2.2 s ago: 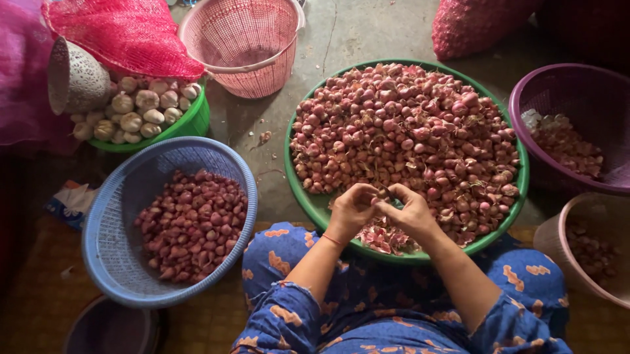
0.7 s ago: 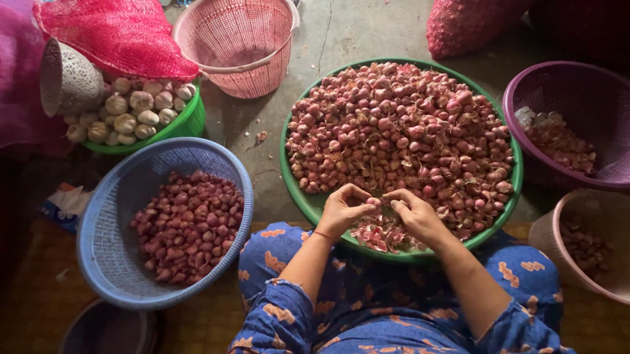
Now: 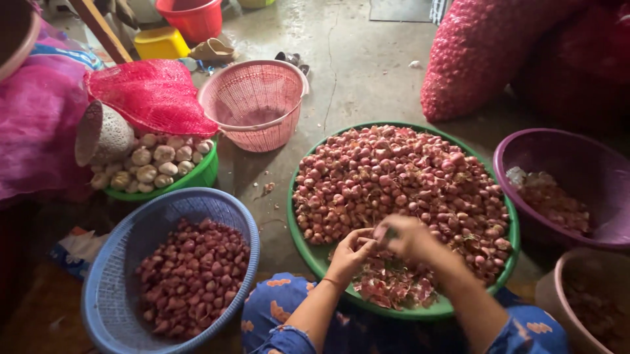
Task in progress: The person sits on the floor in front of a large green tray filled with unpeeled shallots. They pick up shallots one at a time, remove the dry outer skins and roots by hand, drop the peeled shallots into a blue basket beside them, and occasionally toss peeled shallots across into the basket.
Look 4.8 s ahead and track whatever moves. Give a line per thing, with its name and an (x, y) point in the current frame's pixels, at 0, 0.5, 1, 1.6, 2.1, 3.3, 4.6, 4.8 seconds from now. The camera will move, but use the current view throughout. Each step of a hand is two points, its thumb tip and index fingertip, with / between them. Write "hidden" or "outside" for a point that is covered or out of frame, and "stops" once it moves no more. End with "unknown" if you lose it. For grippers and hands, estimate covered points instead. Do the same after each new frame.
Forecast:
small knife with green handle: (389, 235) (386, 244) (383, 254) (395, 257) (390, 260) hidden (393, 262) (414, 260)
small pink shallot: (375, 241) (369, 242) (374, 247) (378, 254) (374, 246) (376, 249) (363, 245) (365, 247)
left hand: (370, 244)/(372, 234) (366, 245)/(365, 238) (373, 249)/(370, 247) (384, 258)/(377, 247) (372, 251)/(368, 242) (378, 256)/(370, 247) (358, 242)/(359, 239) (362, 245)/(360, 241)
right hand: (384, 238)/(380, 229) (392, 244)/(385, 226) (382, 255)/(377, 243) (381, 257)/(380, 245) (392, 251)/(384, 233) (386, 255)/(376, 241) (379, 260)/(377, 258) (399, 264)/(394, 260)

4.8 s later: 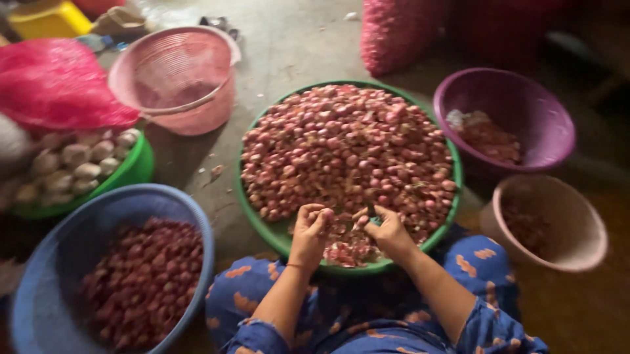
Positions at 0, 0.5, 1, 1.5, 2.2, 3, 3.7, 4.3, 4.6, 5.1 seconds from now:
small knife with green handle: (374, 216) (395, 202) (367, 211) (366, 214) (363, 207) (359, 199) (311, 203) (294, 205) (314, 202) (326, 207)
small pink shallot: (327, 213) (344, 215) (346, 216) (348, 218) (340, 218) hidden hidden hidden hidden hidden
handful of shallot skins: (348, 250) (348, 250) (348, 250) (348, 250) (348, 250) (348, 250) (339, 246) (325, 238) (357, 247) (408, 199)
left hand: (323, 212)/(321, 208) (342, 218)/(339, 208) (343, 217)/(345, 211) (343, 222)/(352, 209) (331, 214)/(338, 215) (286, 213)/(261, 193) (321, 208)/(310, 207) (305, 204)/(292, 197) (325, 206)/(319, 207) (337, 215)/(330, 212)
right hand: (361, 222)/(356, 220) (380, 201)/(380, 193) (354, 215)/(352, 215) (350, 218)/(350, 215) (363, 215)/(355, 206) (349, 190)/(336, 179) (346, 240)/(345, 215) (314, 249)/(310, 232) (349, 255)/(348, 248) (405, 201)/(402, 204)

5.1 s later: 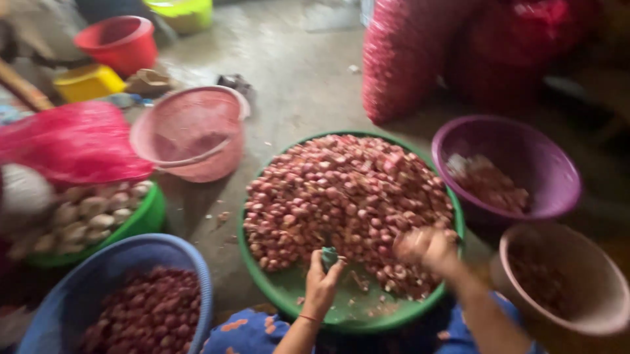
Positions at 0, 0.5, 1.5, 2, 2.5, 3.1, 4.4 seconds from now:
small knife with green handle: (329, 255) (317, 252) (352, 233) (361, 245) (367, 252) (355, 262) (367, 264)
handful of shallot skins: (411, 247) (476, 177) hidden hidden hidden hidden hidden
small pale shallot: hidden hidden (343, 240) (346, 255) (349, 255) (343, 255) (349, 263)
left hand: (340, 263)/(334, 260) (330, 257)/(317, 249) (339, 252)/(337, 238) (346, 259)/(344, 253) (347, 263)/(347, 253) (343, 255)/(343, 254) (351, 270)/(347, 261)
right hand: (410, 248)/(408, 251) (454, 175)/(458, 168) (341, 238)/(345, 233) (348, 254)/(345, 249) (354, 259)/(350, 254) (352, 263)/(346, 250) (363, 262)/(354, 256)

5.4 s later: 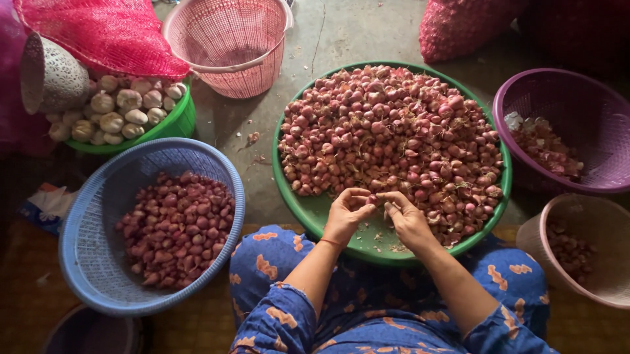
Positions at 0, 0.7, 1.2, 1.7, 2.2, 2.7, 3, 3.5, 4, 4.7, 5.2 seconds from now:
small knife with green handle: (388, 209) (399, 210) (392, 213) (387, 210) (391, 210) (388, 210) (385, 203) (380, 192) hidden hidden hidden
left hand: (372, 206)/(368, 192) (375, 206)/(376, 198) (374, 210)/(370, 200) (372, 206)/(368, 194) (372, 208)/(369, 193) (367, 201)/(365, 196) (365, 203)/(361, 196) (363, 195)/(364, 186) (366, 200)/(361, 194) (379, 211)/(373, 204) (347, 186)/(348, 199)
right hand: (386, 204)/(378, 198) (400, 200)/(389, 190) (394, 211)/(383, 200) (386, 213)/(377, 199) (390, 208)/(382, 198) (387, 204)/(379, 193) (398, 198)/(389, 187) (368, 199)/(371, 185) (383, 198)/(375, 183) (378, 201)/(372, 198) (374, 201)/(367, 189)

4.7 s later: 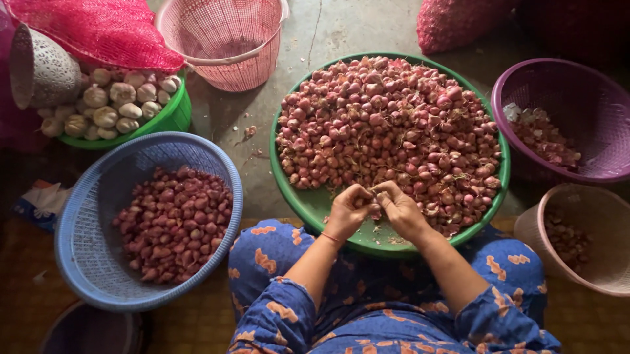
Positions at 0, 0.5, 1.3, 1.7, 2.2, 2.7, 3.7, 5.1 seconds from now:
small pale shallot: (373, 201) (364, 198) (351, 195) stops
left hand: (378, 203)/(372, 197) (345, 179)/(347, 192) (368, 193)/(366, 189) (364, 188)/(360, 186) (372, 198)/(367, 195) (366, 198)/(364, 188) (364, 195)/(358, 188) (362, 192)/(362, 184)

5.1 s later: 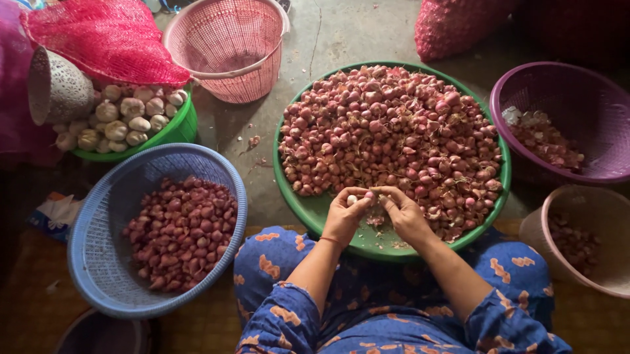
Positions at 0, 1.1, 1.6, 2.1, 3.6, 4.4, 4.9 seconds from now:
small pale shallot: (351, 200) (352, 199) (359, 199) (215, 195) hidden hidden hidden
left hand: (365, 198)/(364, 190) (365, 197)/(368, 191) (371, 195)/(371, 190) (234, 188)/(222, 183) (382, 190)/(380, 180) (378, 192)/(373, 185) (380, 196)/(376, 192)
right hand: (382, 198)/(372, 190) (387, 204)/(376, 196) (388, 203)/(383, 189) (400, 191)/(399, 182) (384, 184)/(381, 186) (384, 195)/(376, 184) (383, 194)/(375, 191)

